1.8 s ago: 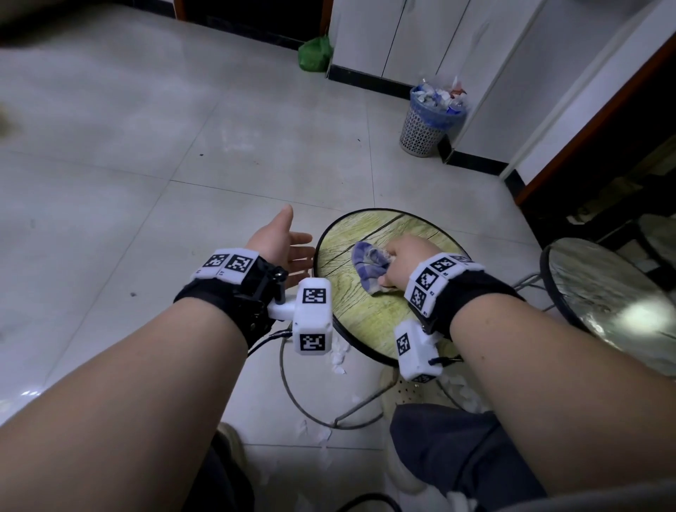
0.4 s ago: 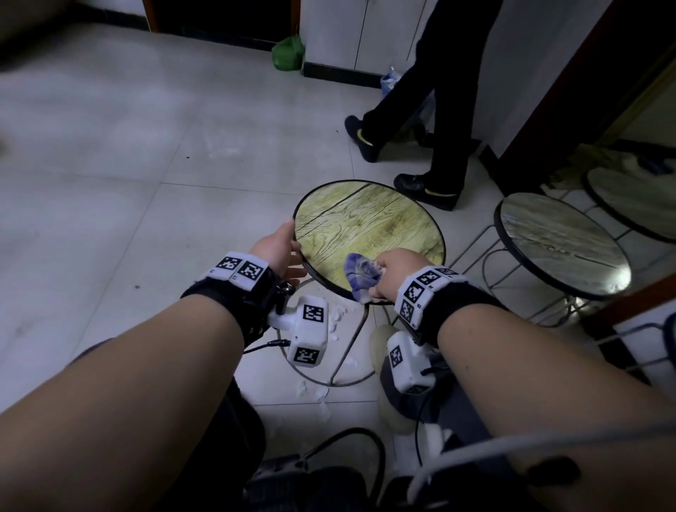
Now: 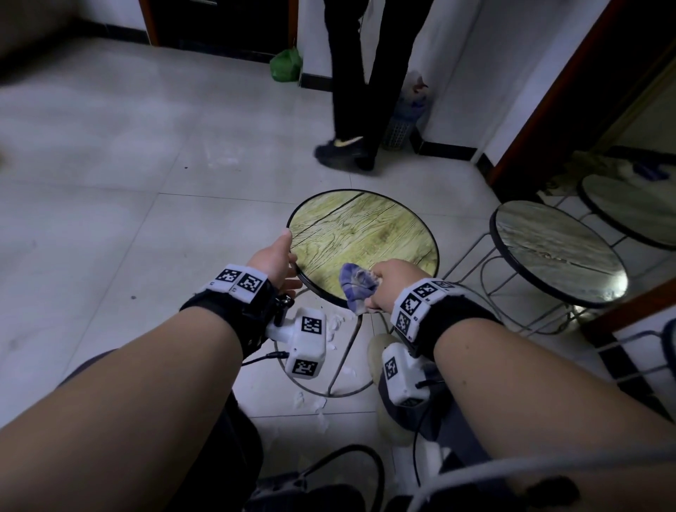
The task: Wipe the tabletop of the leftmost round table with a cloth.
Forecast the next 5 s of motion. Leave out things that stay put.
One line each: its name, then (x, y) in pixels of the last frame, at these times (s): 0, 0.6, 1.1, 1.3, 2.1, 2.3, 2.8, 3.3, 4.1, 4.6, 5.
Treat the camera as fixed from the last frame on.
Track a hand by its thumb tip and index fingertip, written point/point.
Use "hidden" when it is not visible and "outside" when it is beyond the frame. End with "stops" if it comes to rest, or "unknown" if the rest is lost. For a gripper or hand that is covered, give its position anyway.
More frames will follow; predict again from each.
blue-purple checked cloth: (357, 286) (375, 281) (363, 266) (357, 257) (340, 232) (338, 228) (333, 217) (326, 204) (322, 190) (326, 189) (339, 189)
left hand: (287, 229)/(301, 258) (281, 228)/(296, 258) (272, 210)/(289, 238) (266, 203)/(287, 230) (267, 192)/(288, 218) (266, 192)/(288, 218) (263, 189)/(287, 213) (259, 183)/(285, 206) (261, 184)/(287, 204) stops
right hand: (370, 297)/(379, 293) (389, 292)/(396, 287) (377, 274)/(385, 270) (372, 265)/(377, 262) (356, 241)/(363, 232) (351, 237)/(360, 228) (344, 225)/(350, 219) (335, 212)/(340, 207) (330, 200)/(338, 193) (335, 197)/(342, 194) (345, 197)/(358, 193)

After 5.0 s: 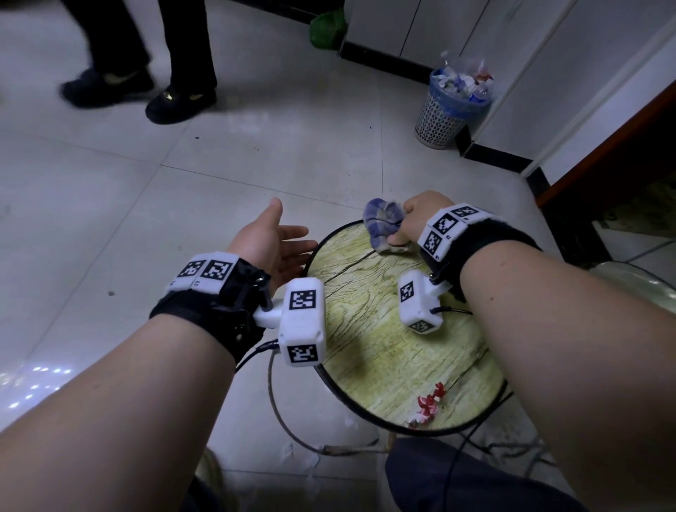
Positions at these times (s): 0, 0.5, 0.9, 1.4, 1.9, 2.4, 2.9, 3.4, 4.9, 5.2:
blue-purple checked cloth: (382, 223) (389, 244) (394, 261) (400, 283) (406, 305) (415, 340) (427, 377) (439, 405) (424, 321) (410, 296)
left hand: (279, 201)/(312, 235) (281, 203)/(311, 237) (280, 209)/(309, 244) (292, 218)/(312, 252) (300, 235)/(312, 264) (300, 265)/(311, 297) (313, 297)/(319, 321) (345, 313)/(351, 336) (338, 239)/(356, 272) (321, 229)/(339, 259)
right hand: (389, 234)/(408, 233) (392, 257)/(411, 250) (397, 279)/(410, 262) (403, 302)/(415, 290) (408, 331)/(419, 320) (418, 362)/(429, 349) (431, 405)/(447, 393) (445, 434)/(471, 430) (423, 345)/(448, 334) (399, 324)/(438, 307)

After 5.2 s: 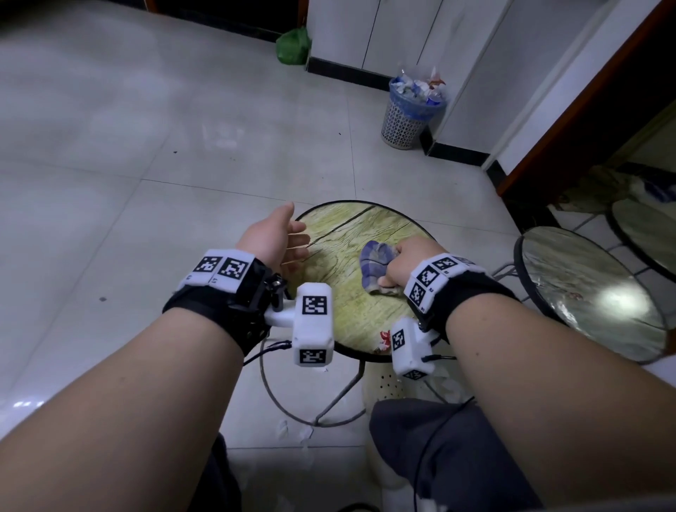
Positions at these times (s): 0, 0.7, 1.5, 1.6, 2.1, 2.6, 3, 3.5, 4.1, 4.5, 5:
blue-purple checked cloth: (376, 265) (363, 238) (353, 215) (353, 213) (346, 201) (349, 199) (362, 206) (374, 232) (382, 257) (387, 278) (394, 310)
left hand: (291, 205)/(309, 229) (267, 190)/(277, 205) (273, 194)/(292, 219) (270, 194)/(293, 220) (267, 198)/(290, 221) (269, 195)/(292, 216) (275, 192)/(296, 214) (282, 188)/(299, 209) (284, 195)/(300, 216) (292, 209)/(306, 226) (323, 250)/(335, 270)
right hand: (367, 287)/(401, 273) (360, 253)/(386, 236) (358, 225)/(373, 221) (357, 221)/(371, 219) (350, 212)/(365, 204) (352, 211)/(370, 208) (377, 214)/(384, 209) (386, 242)/(392, 234) (394, 270)/(403, 265) (400, 292)/(406, 286) (408, 325)/(416, 323)

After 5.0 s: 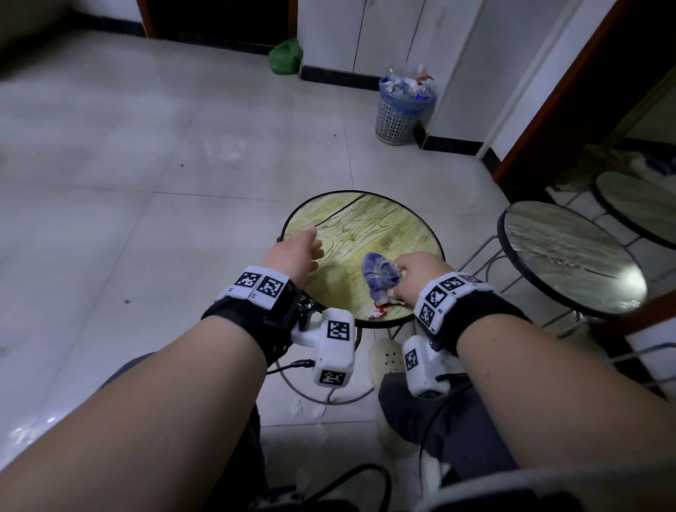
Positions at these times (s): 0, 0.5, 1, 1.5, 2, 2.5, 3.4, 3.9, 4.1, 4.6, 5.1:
blue-purple checked cloth: (380, 277) (385, 293) (391, 291) (400, 282) (386, 262) (372, 240) (357, 212) (349, 196) (346, 192) (356, 189) (361, 201)
left hand: (313, 228)/(325, 245) (313, 250)/(330, 271) (305, 239)/(321, 255) (321, 217)/(339, 231) (305, 201)/(321, 216) (296, 193)/(312, 207) (287, 182)/(305, 193) (280, 178)/(297, 190) (282, 179)/(299, 191) (284, 180)/(299, 194) (293, 177)/(308, 192)
right hand: (394, 289)/(400, 287) (404, 298)/(407, 300) (404, 307)/(416, 301) (411, 296)/(420, 289) (396, 276)/(407, 268) (382, 249)/(392, 246) (364, 221)/(373, 217) (354, 206)/(366, 197) (353, 198)/(363, 192) (365, 195)/(370, 190) (368, 208)/(375, 202)

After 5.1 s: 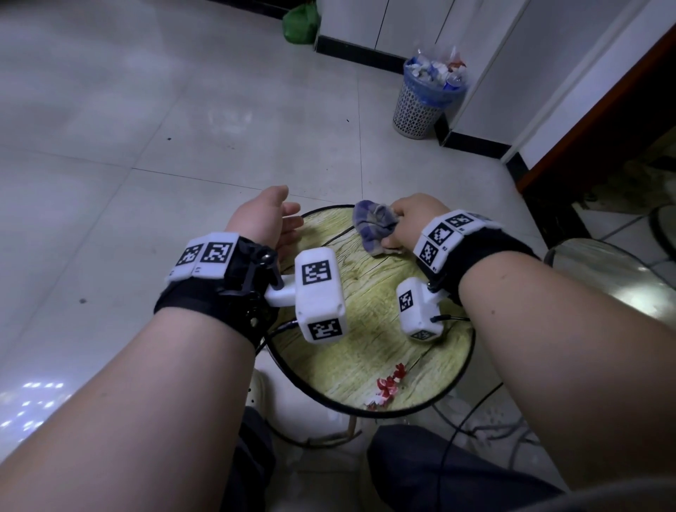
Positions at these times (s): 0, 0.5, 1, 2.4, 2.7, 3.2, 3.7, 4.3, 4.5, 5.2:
blue-purple checked cloth: (374, 226) (380, 253) (391, 288) (424, 359) (442, 348) (429, 320) (413, 289) (394, 254) (391, 245) (377, 218)
left hand: (285, 189)/(303, 211) (292, 193)/(310, 214) (306, 217)/(323, 238) (337, 261)/(350, 280) (332, 249)/(345, 268) (331, 221)/(346, 240) (315, 210)/(332, 228) (310, 202)/(327, 219) (304, 198)/(321, 214) (306, 191)/(322, 207)
right hand: (383, 238)/(392, 229) (389, 271)/(394, 254) (400, 308)/(408, 297) (440, 387)/(445, 366) (462, 373)/(463, 359) (442, 342)/(446, 322) (420, 309)/(429, 294) (406, 267)/(410, 260) (402, 259)/(410, 249) (386, 230)/(394, 219)

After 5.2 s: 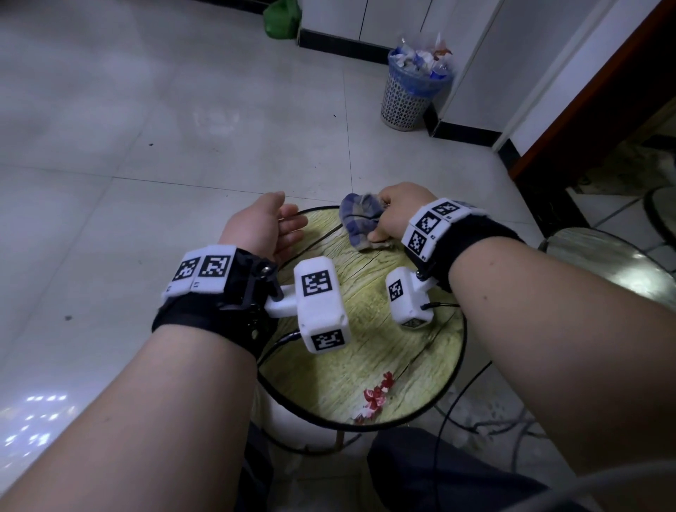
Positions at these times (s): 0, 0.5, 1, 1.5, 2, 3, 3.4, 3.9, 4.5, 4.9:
blue-purple checked cloth: (362, 220) (382, 217) (395, 241) (408, 277) (422, 312) (453, 348) (454, 331) (440, 285) (423, 251) (405, 231)
left hand: (283, 196)/(302, 212) (294, 196)/(312, 212) (312, 199)/(328, 217) (326, 217)/(338, 237) (349, 248)/(358, 271) (355, 275)/(364, 301) (349, 253)/(361, 276) (323, 213)/(338, 234) (324, 209)/(339, 226) (319, 203)/(336, 222)
right hand: (372, 231)/(380, 220) (392, 234)/(405, 223) (400, 260)/(419, 254) (414, 298)/(422, 284) (430, 335)/(444, 321) (464, 378)/(478, 366) (465, 353)/(485, 350) (445, 302)/(468, 297) (429, 268)/(454, 260) (403, 246)/(432, 241)

